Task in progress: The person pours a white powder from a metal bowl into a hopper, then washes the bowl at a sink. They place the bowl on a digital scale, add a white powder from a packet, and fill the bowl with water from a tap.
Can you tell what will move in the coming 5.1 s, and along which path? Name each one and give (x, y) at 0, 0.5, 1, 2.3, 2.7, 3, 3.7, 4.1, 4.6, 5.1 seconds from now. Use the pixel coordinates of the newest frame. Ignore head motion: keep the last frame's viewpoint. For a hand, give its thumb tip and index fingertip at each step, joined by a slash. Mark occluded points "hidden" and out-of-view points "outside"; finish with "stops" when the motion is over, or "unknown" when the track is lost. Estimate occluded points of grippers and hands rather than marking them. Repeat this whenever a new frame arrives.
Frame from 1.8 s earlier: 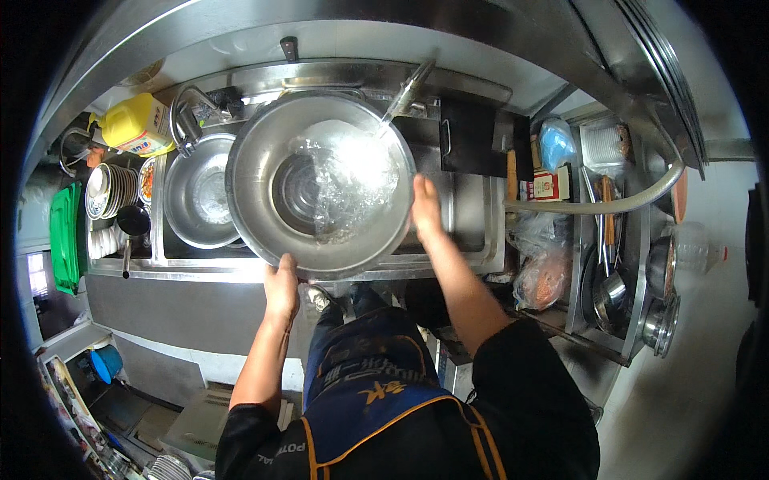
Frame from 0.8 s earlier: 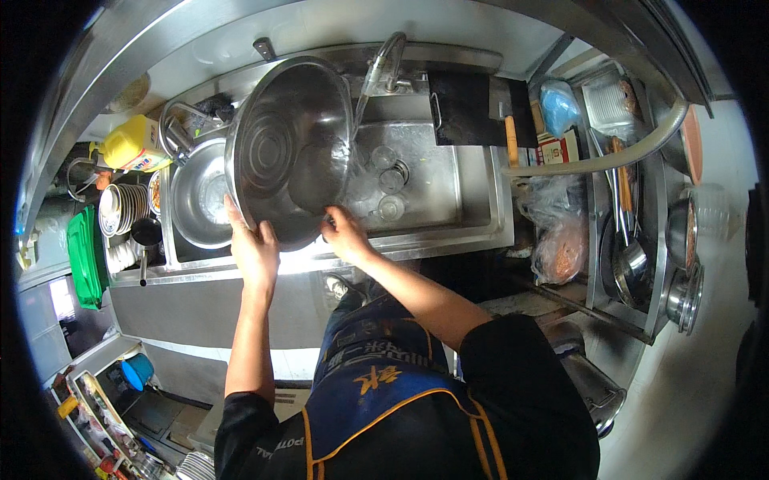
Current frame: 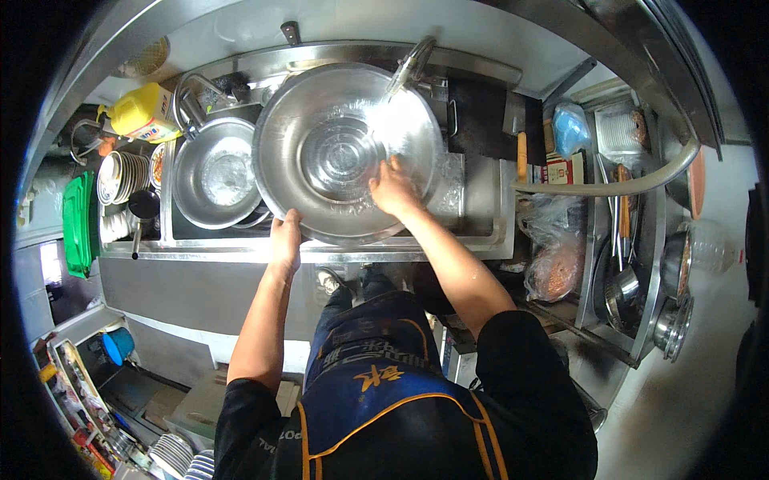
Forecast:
large steel bowl: (347, 154) (365, 153) (349, 144) (362, 169) (314, 171) (289, 155) (324, 183) (356, 231) (333, 292) (309, 315)
left hand: (296, 210)/(301, 210) (325, 214)/(323, 205) (319, 212)/(321, 205) (307, 227)/(314, 226) (274, 233)/(278, 231) (256, 232)/(242, 210) (272, 273)/(240, 224) (277, 315)/(261, 268) (283, 327)/(277, 296) (254, 352)/(240, 330)
right hand: (377, 178)/(389, 160) (364, 212)/(362, 187) (327, 205)/(329, 202) (432, 102)/(429, 82) (432, 78)/(436, 75) (428, 87)/(436, 84) (425, 196)/(425, 196) (426, 191)/(422, 189) (430, 193)/(427, 192) (422, 203)/(419, 202)

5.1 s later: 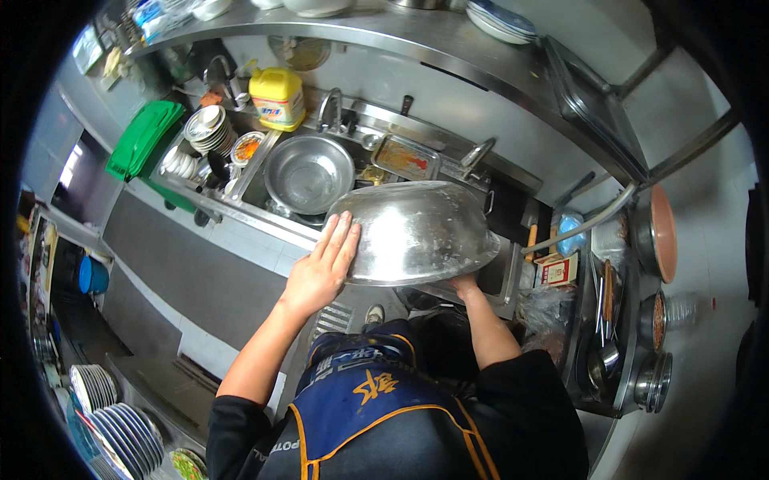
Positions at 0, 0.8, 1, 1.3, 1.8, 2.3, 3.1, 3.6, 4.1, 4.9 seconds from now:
large steel bowl: (412, 233) (228, 246) (205, 273) (203, 290) (199, 318) (196, 373) (179, 217) (249, 187) (160, 283) (137, 259)
rectangular steel tray with orange residue: (406, 158) (406, 158) (406, 158) (405, 166) (382, 174) (375, 181) stops
left hand: (338, 261)/(356, 226) (211, 324)/(205, 315) (208, 343)/(205, 344) (215, 357)/(211, 355) (218, 376)/(218, 373) (222, 418)/(222, 412) (175, 304)/(151, 282) (229, 247)/(210, 209) (167, 333)/(167, 330) (132, 303)/(136, 302)
right hand: (452, 258)/(449, 258) (426, 192)/(422, 198) (433, 187)/(429, 191) (432, 183)/(431, 185) (400, 167)/(403, 171) (366, 188)/(366, 194) (286, 306)/(289, 303) (314, 301)/(318, 301) (240, 212)/(245, 218) (206, 192)/(209, 196)

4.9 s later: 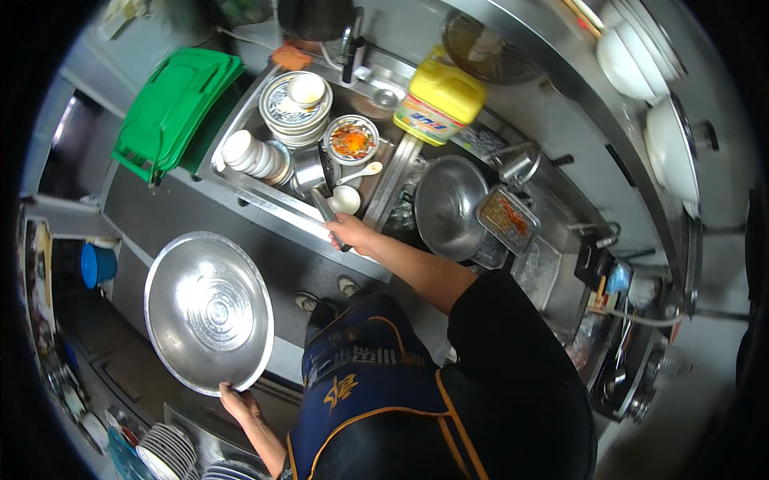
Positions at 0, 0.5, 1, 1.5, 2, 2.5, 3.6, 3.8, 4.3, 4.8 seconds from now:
large steel bowl: (209, 313) (189, 265) (186, 277) (190, 278) (201, 299) (214, 306) (213, 281) (215, 287) (220, 314) (223, 320)
steel saucepan with long dark handle: (312, 169) (450, 195) (452, 211) (470, 212) stops
small round steel sink stopper: (384, 98) (384, 98) (384, 98) (384, 98) (384, 98) (384, 98) (380, 103) (337, 131) (324, 148) (315, 162)
left hand: (226, 380)/(229, 375) (189, 336)/(191, 331) (187, 341)/(188, 340) (192, 340)/(195, 338) (204, 362)/(207, 361) (213, 370)/(218, 370) (212, 345)/(214, 345) (218, 350)/(218, 348) (228, 374)/(230, 373) (231, 379)/(232, 378)
right hand: (326, 223)/(328, 226) (436, 279)/(441, 271) (441, 261)/(447, 266) (367, 199)/(372, 197) (324, 163)/(328, 161) (315, 159)/(323, 155) (391, 114)/(385, 118) (354, 136)/(358, 141) (326, 153)/(328, 150) (328, 163)/(330, 161)

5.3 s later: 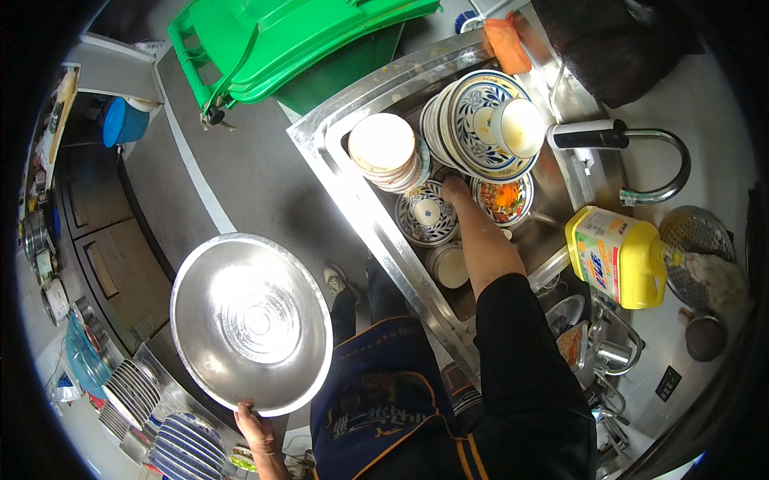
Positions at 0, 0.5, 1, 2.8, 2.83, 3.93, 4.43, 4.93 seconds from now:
large steel bowl: (251, 324) (249, 309) (274, 327) (350, 433) (349, 434) (371, 433) (363, 455) (395, 466)
steel tap handle: hidden hidden (600, 413) hidden hidden hidden (595, 374) hidden
left hand: (247, 403)/(248, 400) (241, 376)/(243, 373) (260, 371)/(265, 368) (352, 458)/(355, 450) (352, 459)/(355, 451) (370, 460)/(373, 453) (376, 476)/(370, 471) outside
right hand: (443, 189)/(447, 187) (456, 270)/(455, 258) (531, 409)/(533, 403) (584, 353)/(581, 353) (585, 350)/(582, 351) (578, 370)/(576, 371) (593, 349)/(593, 353) (574, 367)/(576, 363)

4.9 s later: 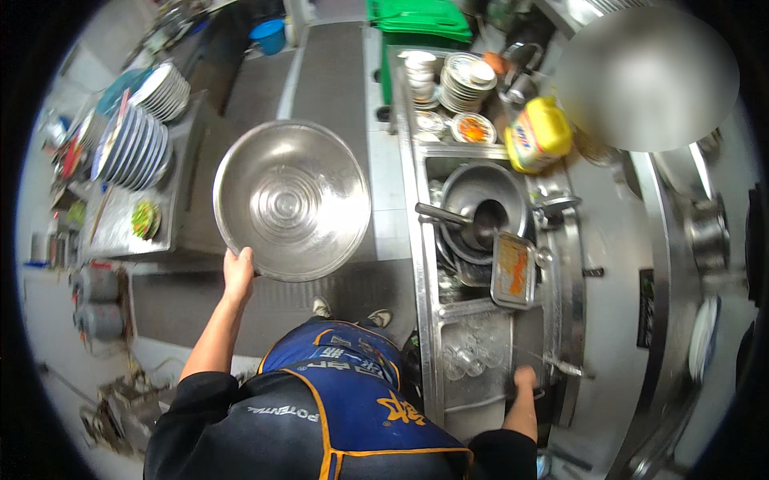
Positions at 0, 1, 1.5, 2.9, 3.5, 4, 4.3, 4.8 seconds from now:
large steel bowl: (292, 200) (154, 239) (99, 317) (46, 279) (46, 239) (41, 242) (37, 239) (34, 218)
left hand: (249, 249)/(253, 241) (160, 286)/(152, 264) (126, 349)/(131, 346) (54, 302)/(57, 301) (51, 257)/(53, 257) (47, 254)/(48, 254) (42, 252)/(43, 252) (37, 232)/(37, 232)
right hand: (516, 374)/(519, 373) (362, 291)/(368, 291) (233, 272)/(241, 270) (68, 256)/(71, 256) (70, 227)/(72, 228) (55, 219)/(56, 219) (49, 216)/(49, 214) (51, 210)/(53, 208)

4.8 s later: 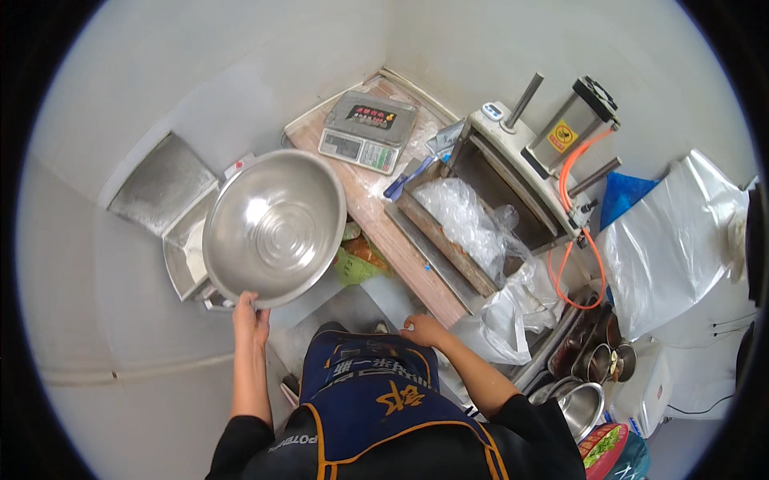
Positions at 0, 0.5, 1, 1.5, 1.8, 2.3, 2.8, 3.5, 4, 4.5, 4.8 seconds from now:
large steel bowl: (275, 228) (357, 91) (371, 91) stops
blue and white powder packet: (447, 139) (447, 139) (447, 139) (443, 149) (435, 147) (410, 126) (397, 141) (375, 151) (334, 79) (340, 79) (342, 77)
left hand: (252, 292)/(254, 288) (339, 125)/(342, 126) (349, 126)/(351, 129) (369, 181)/(372, 169) (374, 187)/(384, 171) (377, 186)/(385, 173) (390, 151)/(409, 162) (362, 158)/(378, 156) (328, 84)/(331, 85) (339, 85)/(337, 84) (342, 83)/(339, 82)
right hand: (401, 332)/(409, 328) (361, 250)/(365, 259) (436, 157)/(439, 165) (450, 158)/(453, 160) (447, 145)/(449, 145) (430, 128)/(430, 126) (418, 119)/(422, 122) (396, 142)/(405, 149) (378, 182)/(383, 190) stops

